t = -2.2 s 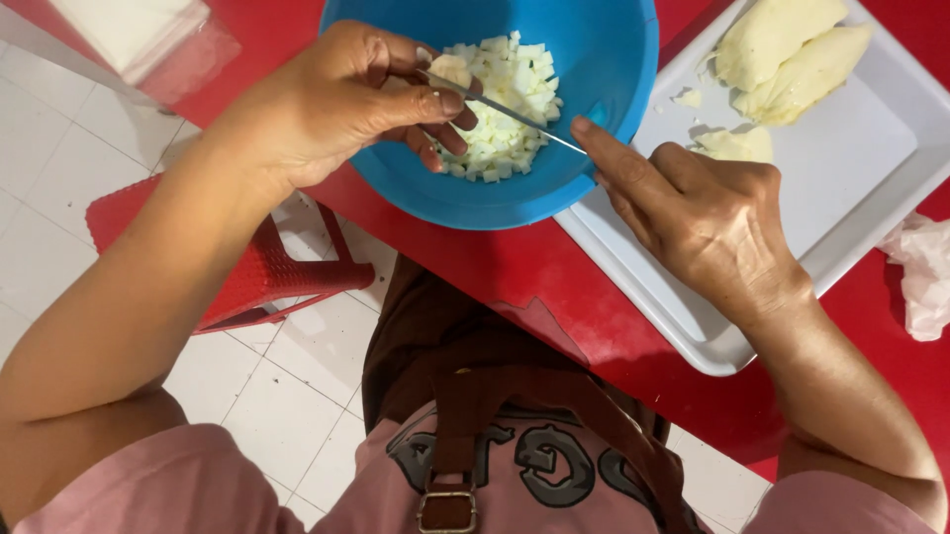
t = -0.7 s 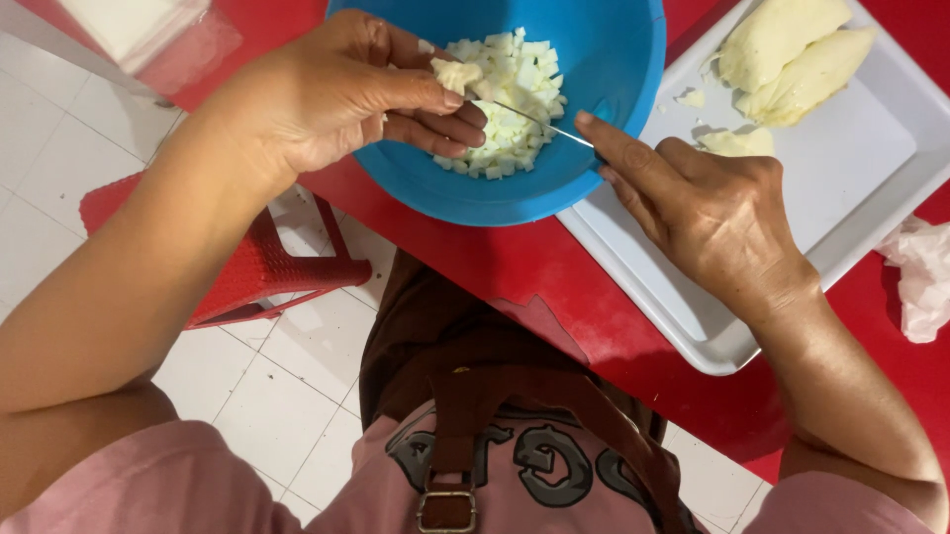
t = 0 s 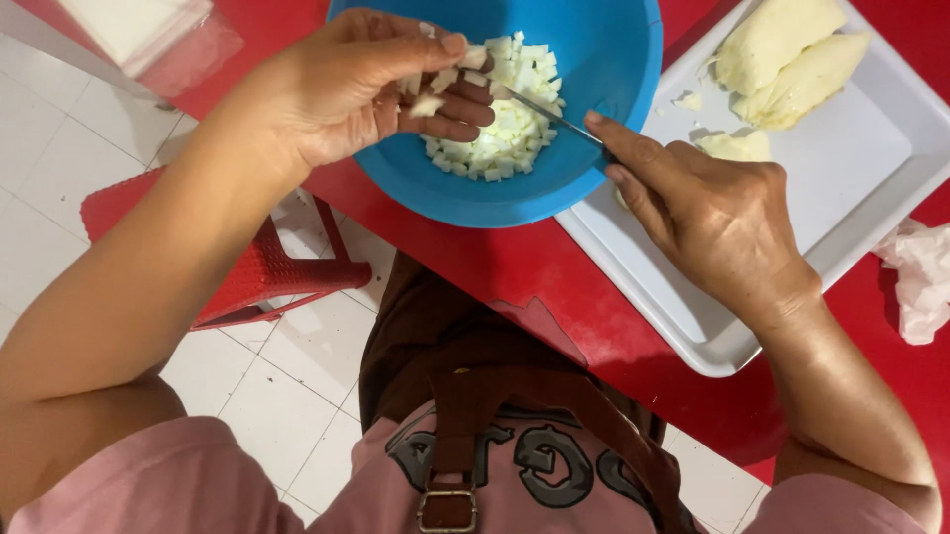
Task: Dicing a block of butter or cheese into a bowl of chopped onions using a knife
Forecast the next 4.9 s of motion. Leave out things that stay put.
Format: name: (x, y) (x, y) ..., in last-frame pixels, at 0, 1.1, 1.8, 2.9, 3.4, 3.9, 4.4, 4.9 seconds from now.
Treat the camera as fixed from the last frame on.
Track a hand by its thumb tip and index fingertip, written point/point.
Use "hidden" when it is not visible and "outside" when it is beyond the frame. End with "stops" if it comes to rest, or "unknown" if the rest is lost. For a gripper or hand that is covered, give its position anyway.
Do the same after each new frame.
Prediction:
black-handled knife: (585, 135) (604, 108) (590, 124) (600, 102) (600, 104) (596, 105) (590, 110) (579, 105)
small pale yellow food pieces: (442, 77) (449, 48) (441, 75) (440, 61) (447, 50) (453, 46) (449, 62) (444, 59)
left hand: (465, 51)/(484, 68) (467, 52)/(481, 27) (474, 57)/(481, 52) (452, 41)/(472, 26) (449, 38)/(477, 9) (446, 48)/(486, 11) (463, 52)/(482, 30) (460, 40)/(465, 26)
right hand: (621, 168)/(602, 121) (642, 161)/(637, 109) (637, 161)/(625, 116) (642, 163)/(632, 105) (642, 165)/(633, 109) (639, 166)/(629, 110) (631, 170)/(625, 113) (624, 167)/(618, 113)

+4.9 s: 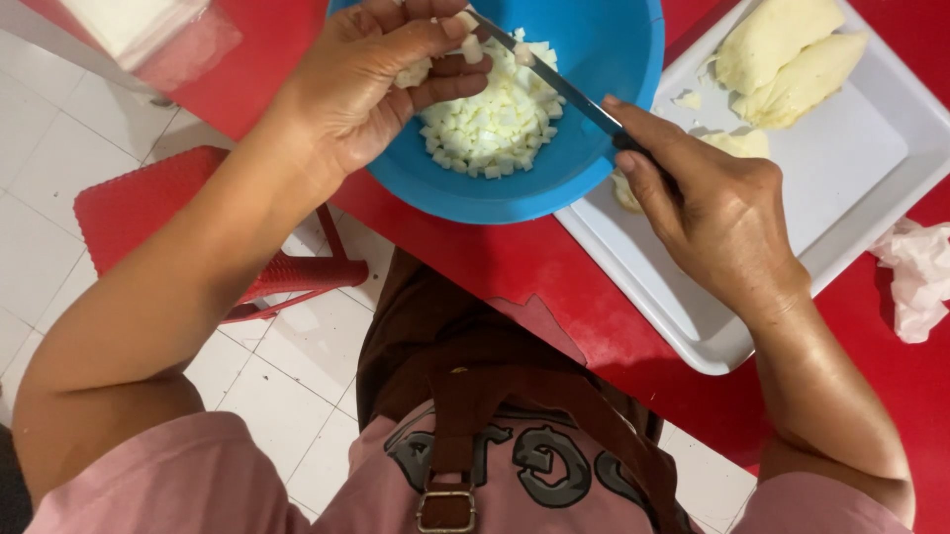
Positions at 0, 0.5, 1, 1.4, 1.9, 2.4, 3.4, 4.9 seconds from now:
black-handled knife: (580, 101) (573, 94) (570, 99) (579, 104) (575, 120) (577, 125) (596, 108) (573, 102)
small pale yellow food pieces: (445, 53) (446, 62) (446, 62) (444, 68) (445, 66) (445, 68) (441, 44) (468, 46)
left hand: (462, 34)/(467, 20) (470, 27)/(481, 16) (469, 31)/(477, 19) (467, 28)/(469, 29) (464, 27)/(466, 32) (461, 35)/(471, 40) (432, 58)/(464, 26) (468, 34)/(485, 17)

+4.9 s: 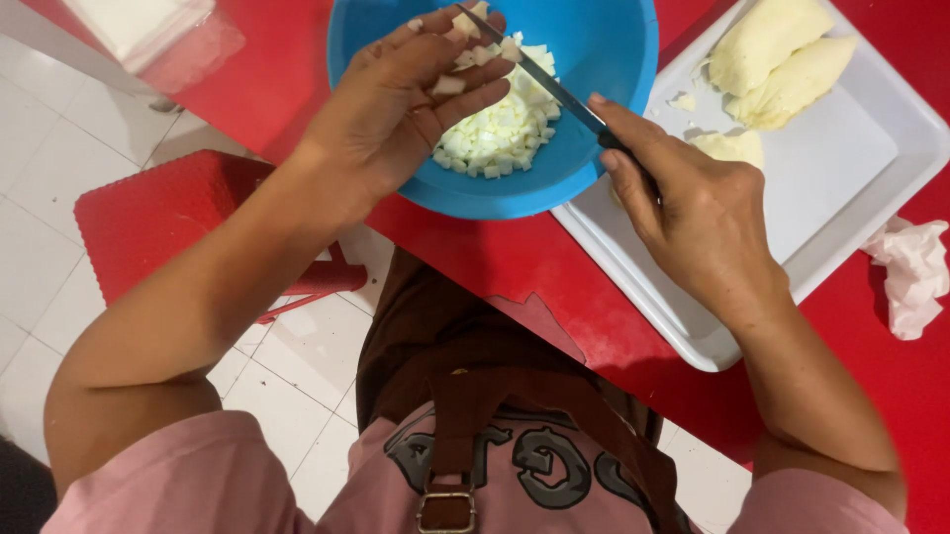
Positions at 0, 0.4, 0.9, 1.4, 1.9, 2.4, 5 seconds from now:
black-handled knife: (570, 102) (569, 97) (563, 97) (578, 90) (549, 111) (548, 117) (776, 108)
small pale yellow food pieces: (468, 47) (474, 57) (472, 63) (454, 48) (445, 36) (447, 32) hidden
left hand: (468, 36)/(484, 20) (473, 33)/(499, 38) (473, 34)/(492, 25) (438, 51)/(473, 23) (443, 40)/outside (450, 46)/(439, 7) unknown
right hand: (608, 161)/(604, 105) (609, 153)/(604, 102) (606, 151)/(601, 101) (614, 155)/(610, 93) (594, 176)/(586, 117) (593, 179)/(584, 122) (790, 158)/(785, 112)

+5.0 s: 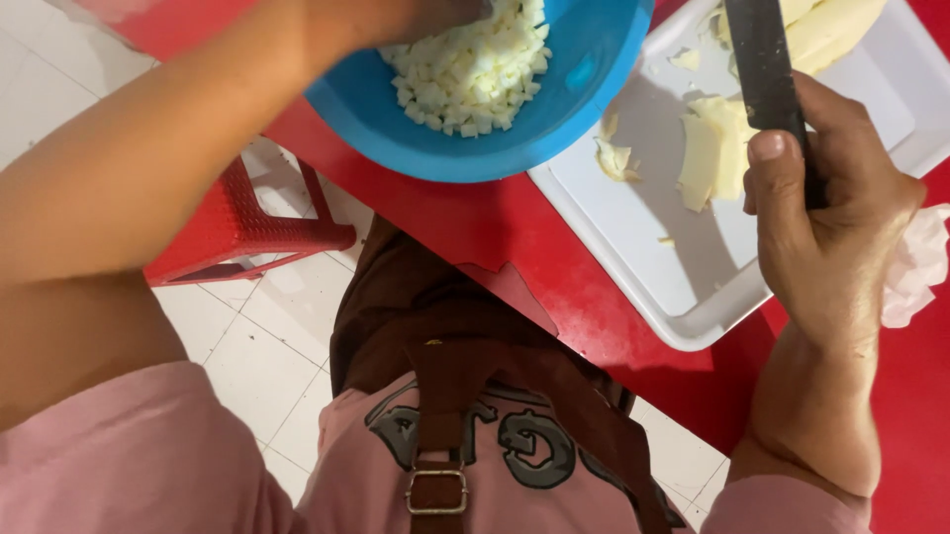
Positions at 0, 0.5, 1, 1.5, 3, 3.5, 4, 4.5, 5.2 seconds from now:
black-handled knife: (769, 74) (857, 119) hidden hidden (811, 122) (803, 130) (825, 137) (809, 135) (795, 131)
long pale yellow food slice: (707, 151) (707, 151) (707, 151) (712, 151) (729, 167) (711, 173) (706, 161) (720, 177) (715, 150)
right hand: (777, 134)/(780, 79) (855, 144)/(856, 94) outside/(933, 237) outside/(941, 257) (764, 108)/(787, 146) (737, 131)/(748, 129) (738, 153)/(763, 141) (724, 137)/(744, 136) (719, 162)/(748, 116)

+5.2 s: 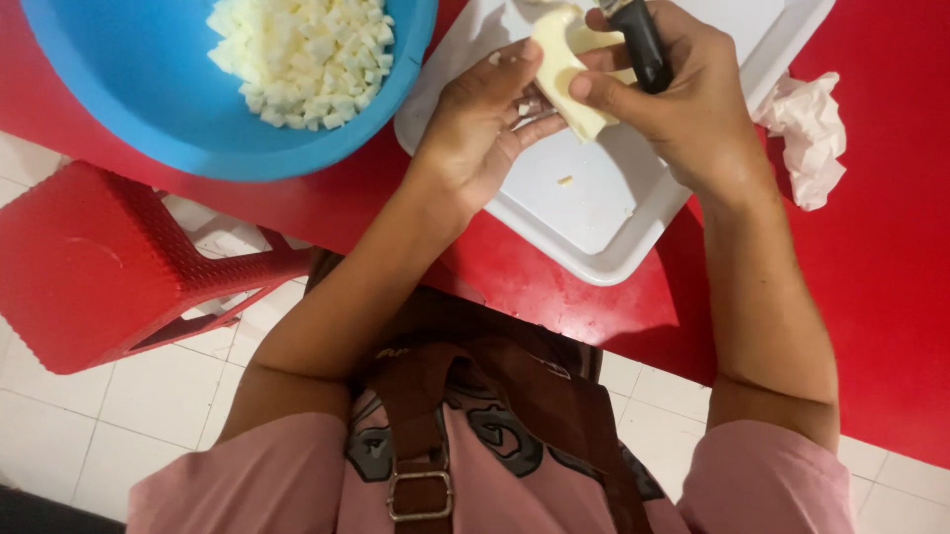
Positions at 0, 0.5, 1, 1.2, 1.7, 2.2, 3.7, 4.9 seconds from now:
black-handled knife: (635, 30) (658, 33) (652, 97) (611, 131) (588, 147) (615, 127) (593, 106) (585, 128)
long pale yellow food slice: (567, 71) (601, 71) (543, 84) (553, 86) (550, 91) (558, 97) (541, 78) (549, 85)
left hand: (536, 53)/(556, 43) (531, 79)/(594, 139) (532, 86)/(546, 55) (540, 91)/(535, 83) (536, 94)/(549, 51) (530, 97)/(547, 71) (529, 70)/(542, 36) (532, 79)/(550, 39)
right hand: (572, 82)/(592, 27) (570, 96)/(619, 7) (663, 156)/(672, 124) (645, 197)/(652, 149) (636, 202)/(623, 166) (609, 182)/(649, 130) (621, 156)/(627, 134) (618, 181)/(620, 150)

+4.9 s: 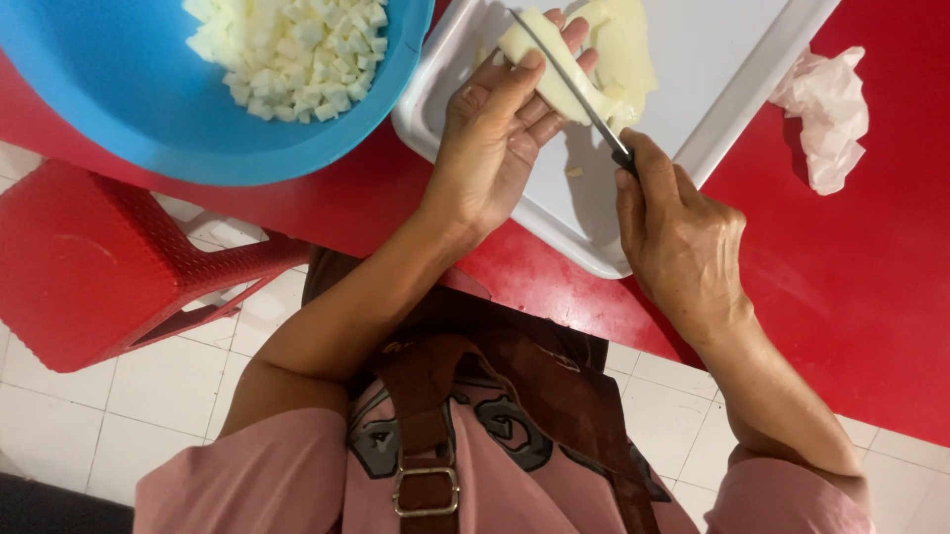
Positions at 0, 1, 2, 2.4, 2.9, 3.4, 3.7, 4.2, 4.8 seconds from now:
black-handled knife: (594, 117) (601, 109) (588, 124) (588, 124) (585, 116) (589, 117) (693, 101) (544, 60) (372, 67)
long pale yellow food slice: (555, 71) (561, 72) (562, 70) (564, 72) (569, 74) (571, 75) (583, 144) (260, 32) (219, 57)
left hand: (538, 66)/(556, 20) (550, 85)/(569, 23) (542, 72)/(566, 35) (544, 79)/(561, 29) (541, 74)/(569, 26) (566, 94)/(580, 27) (547, 100)/(571, 96) outside (229, 19)/(270, 26)
right hand: (629, 174)/(631, 140) (634, 179)/(642, 136) (623, 177)/(625, 141) (622, 184)/(623, 149) (621, 185)/(621, 149) (626, 189)/(628, 149) (706, 172)/(705, 148) (587, 134)/(579, 107) (421, 105)/(401, 46)

